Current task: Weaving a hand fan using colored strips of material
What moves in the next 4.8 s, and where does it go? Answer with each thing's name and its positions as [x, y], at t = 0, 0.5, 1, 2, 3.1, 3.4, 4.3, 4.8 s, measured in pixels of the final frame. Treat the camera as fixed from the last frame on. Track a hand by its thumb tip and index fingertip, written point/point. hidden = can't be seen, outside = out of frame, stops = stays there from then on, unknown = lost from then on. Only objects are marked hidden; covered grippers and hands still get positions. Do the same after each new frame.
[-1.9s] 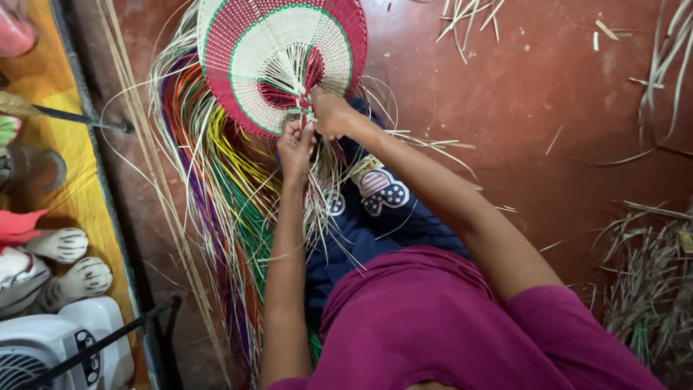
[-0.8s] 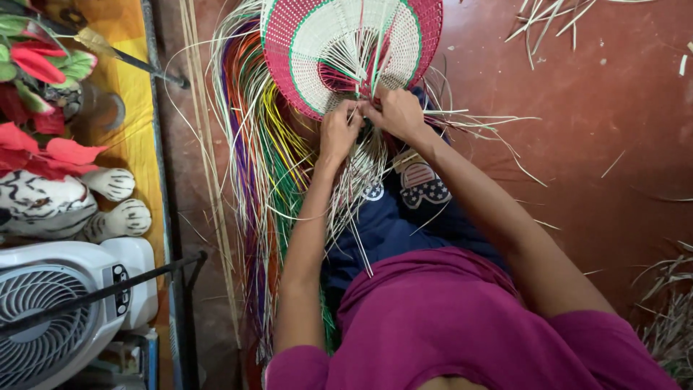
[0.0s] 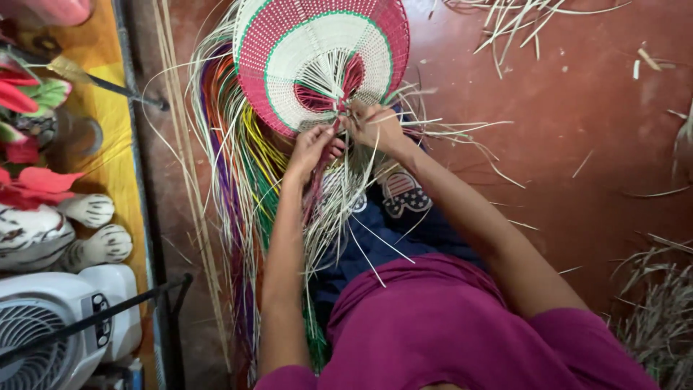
left hand: [331, 129]/[336, 131] [334, 125]/[337, 125] [365, 149]/[358, 148] [342, 118]/[342, 120] [347, 134]/[341, 127] [348, 130]/[346, 134] [346, 147]/[348, 149] [360, 143]/[357, 146]
right hand: [342, 120]/[353, 115] [338, 118]/[353, 117] [339, 124]/[352, 119] [357, 134]/[355, 130] [368, 137]/[358, 138] [361, 138]/[358, 139] [361, 138]/[356, 137] [359, 138]/[356, 130]

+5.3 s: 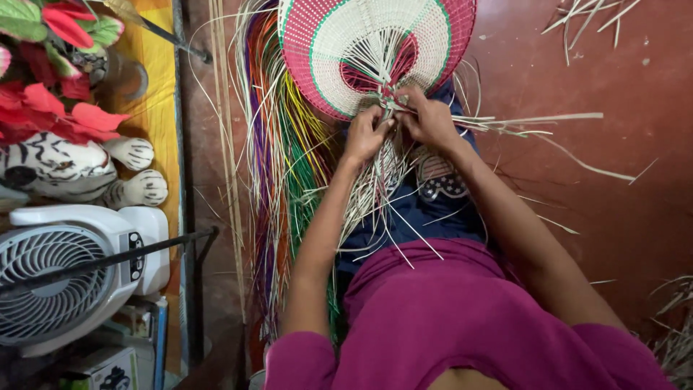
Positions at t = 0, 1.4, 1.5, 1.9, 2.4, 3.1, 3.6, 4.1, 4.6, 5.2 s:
red and cream woven hand fan: [376, 38] [372, 19] [373, 19] [385, 26] [385, 34] [386, 30] [380, 29] [381, 26] [377, 30] [376, 31]
left hand: [392, 121]/[387, 120] [379, 91]/[380, 71] [383, 92]/[381, 76] [390, 109]/[385, 87] [390, 110]/[391, 104] [390, 111]/[390, 106] [391, 113]/[377, 107] [397, 105]/[396, 107] [390, 105]/[388, 97] [391, 106]/[392, 106]
right hand: [400, 115]/[398, 92] [393, 77]/[389, 65] [395, 83]/[391, 69] [398, 97]/[394, 86] [403, 104]/[397, 97] [404, 104]/[397, 96] [403, 105]/[396, 97] [402, 107]/[397, 94] [472, 163]/[469, 143] [401, 117]/[403, 110]

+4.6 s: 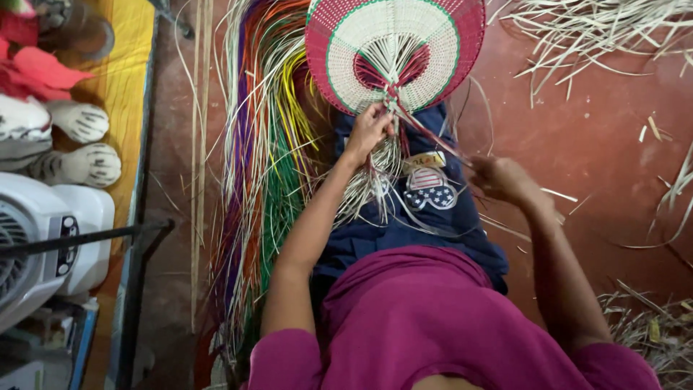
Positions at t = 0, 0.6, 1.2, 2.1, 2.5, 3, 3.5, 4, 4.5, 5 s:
left hand: [392, 115]/[389, 107] [393, 116]/[393, 116] [392, 117]/[393, 122] stops
right hand: [467, 179]/[465, 160] [402, 128]/[405, 122] [402, 134]/[406, 128] [407, 101]/[400, 100] [401, 109]/[393, 105] [409, 106]/[402, 106] [405, 106]/[411, 110] [407, 110]/[413, 105] [402, 75]/[386, 84] [408, 112]/[404, 109]

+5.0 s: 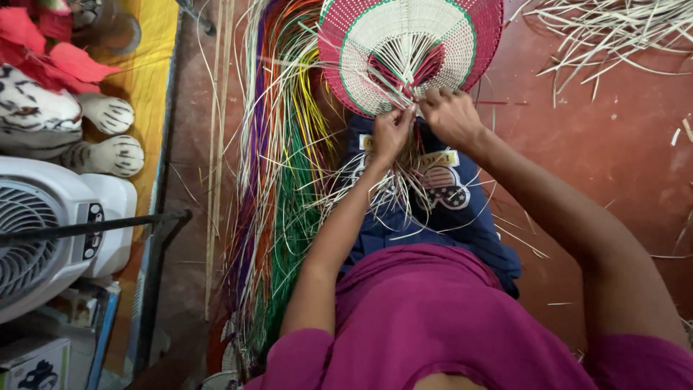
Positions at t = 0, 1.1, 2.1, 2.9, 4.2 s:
red and cream woven hand fan: [409, 39] [419, 36] [416, 40] [422, 39] [429, 40]
left hand: [410, 109]/[414, 120] [414, 112]/[414, 123] [414, 122]/[417, 120] [417, 123]/[418, 116] [426, 122]/[421, 115]
right hand: [423, 108]/[420, 106] [427, 149]/[424, 152] [416, 112]/[419, 109] [419, 93]/[434, 117] [430, 141]/[442, 145]

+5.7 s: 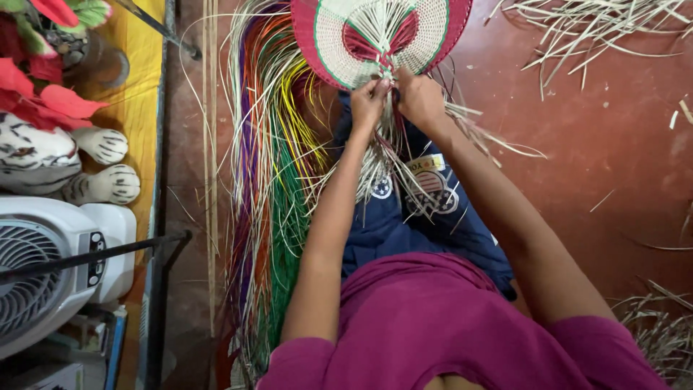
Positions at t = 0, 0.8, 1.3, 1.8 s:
red and cream woven hand fan: [381, 17] [383, 18] [381, 19] [368, 29]
left hand: [386, 81]/[389, 89] [387, 88]/[383, 107] [386, 94]/[383, 107] [376, 96]/[380, 103]
right hand: [409, 91]/[398, 76] [404, 104]/[398, 89] [397, 101]/[400, 93] [393, 106]/[390, 86]

